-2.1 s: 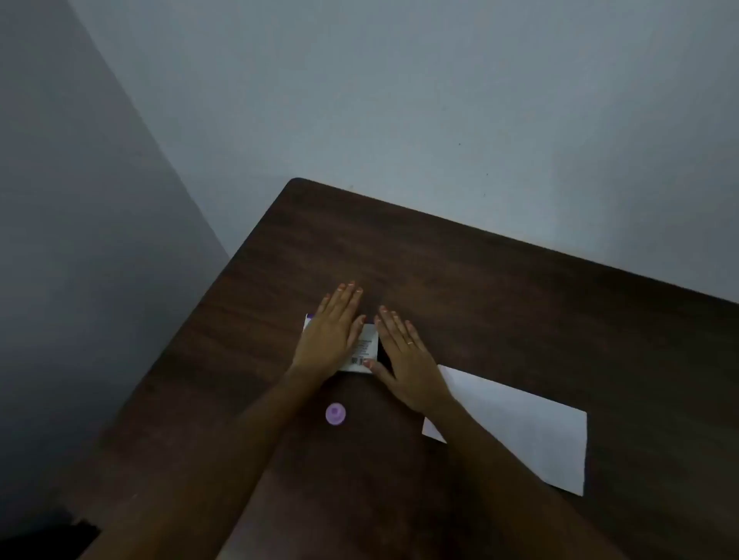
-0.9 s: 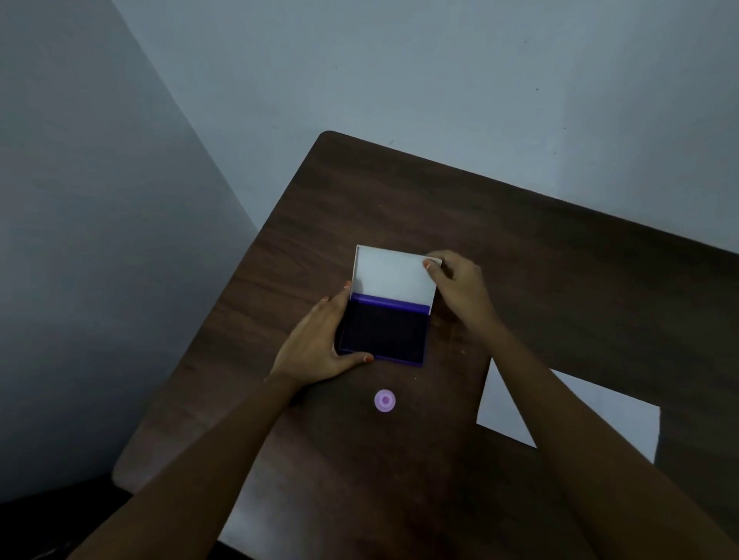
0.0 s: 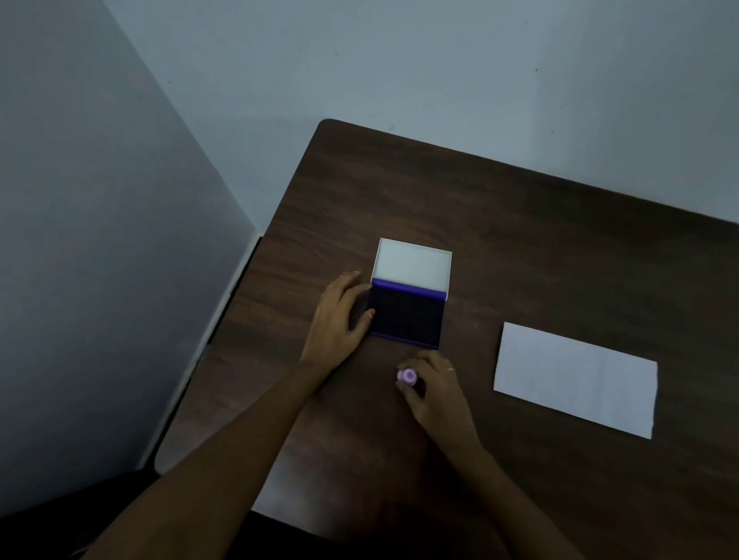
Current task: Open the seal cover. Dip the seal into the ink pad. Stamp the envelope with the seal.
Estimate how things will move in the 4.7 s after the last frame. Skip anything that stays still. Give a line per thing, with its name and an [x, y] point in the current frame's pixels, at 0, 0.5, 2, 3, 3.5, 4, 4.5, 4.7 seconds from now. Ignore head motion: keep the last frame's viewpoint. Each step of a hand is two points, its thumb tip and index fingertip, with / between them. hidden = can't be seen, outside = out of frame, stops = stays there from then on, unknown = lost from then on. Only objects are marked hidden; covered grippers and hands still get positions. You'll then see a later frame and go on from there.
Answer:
small pink seal stamp: [408, 376] [439, 372] [441, 319] [455, 304] [548, 354] [706, 428] [689, 388] [651, 365]
round seal cap with yellow smiley: hidden [426, 365] [405, 395] stops
left hand: [370, 309]/[367, 279] [431, 384]/[436, 350] [389, 340]/[363, 282] [391, 339]/[364, 283] [422, 324]/[407, 284] [627, 408]/[630, 353] [644, 410]/[624, 340] [643, 414]/[623, 341]
right hand: [397, 383]/[397, 365] [441, 370]/[432, 366] [436, 316]/[438, 310] [450, 302]/[455, 298] [551, 361]/[528, 347] [717, 438]/[701, 417] [681, 384]/[699, 383] [642, 366]/[651, 359]

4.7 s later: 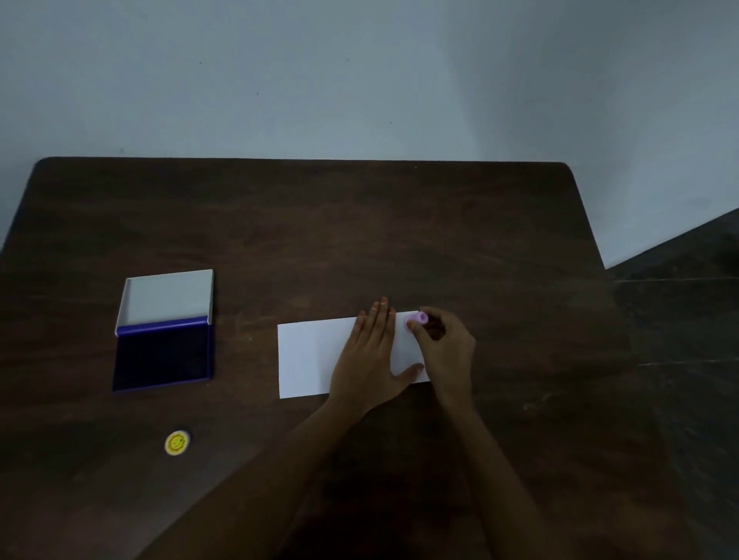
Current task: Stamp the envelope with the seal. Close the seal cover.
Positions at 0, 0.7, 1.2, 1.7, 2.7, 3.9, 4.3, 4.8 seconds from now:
small pink seal stamp: [420, 319] [411, 322] [412, 323] [488, 324] [458, 336] [188, 403] [153, 419] [142, 431]
round seal cap with yellow smiley: [177, 442] [177, 442] [177, 442] [177, 442] [177, 442] hidden [139, 430] [125, 444]
left hand: [422, 367]/[392, 304] [419, 370]/[393, 308] [420, 367]/[394, 306] [421, 365]/[389, 306] [352, 320]/[329, 276] [140, 424]/[153, 410] [132, 424]/[150, 412] [111, 450]/[137, 427]
right hand: [410, 323]/[422, 312] [405, 328]/[415, 315] [404, 327]/[415, 315] [491, 324]/[492, 325] [458, 335]/[455, 339] [179, 412]/[192, 392] [133, 429]/[158, 403] [129, 434]/[155, 410]

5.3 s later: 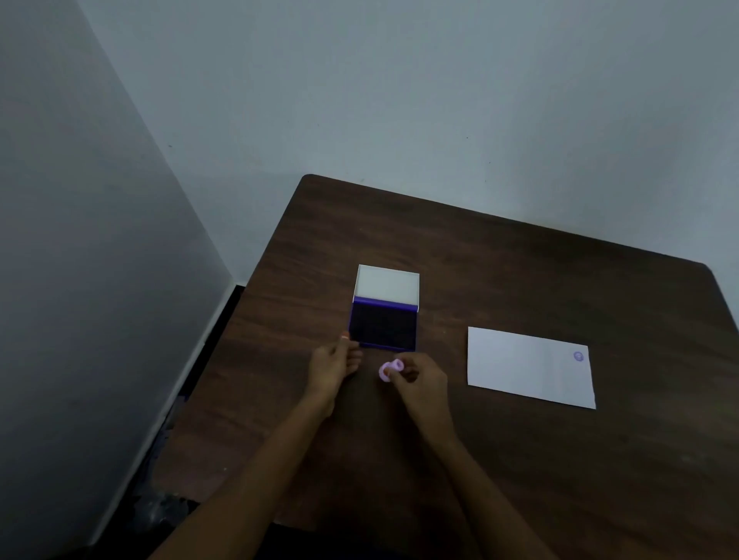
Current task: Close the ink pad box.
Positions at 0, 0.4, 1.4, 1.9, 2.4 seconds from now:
purple ink pad box with white lid: [385, 308] [385, 308] [388, 306] [385, 321] [388, 323]
left hand: [347, 337]/[358, 344] [323, 306]/[327, 300] [355, 278]/[356, 260] [352, 342]/[353, 324] [369, 333]/[359, 300]
right hand: [387, 366]/[386, 363] [397, 335]/[401, 326] [424, 286]/[431, 267] [418, 357]/[412, 324] [414, 339]/[418, 309]

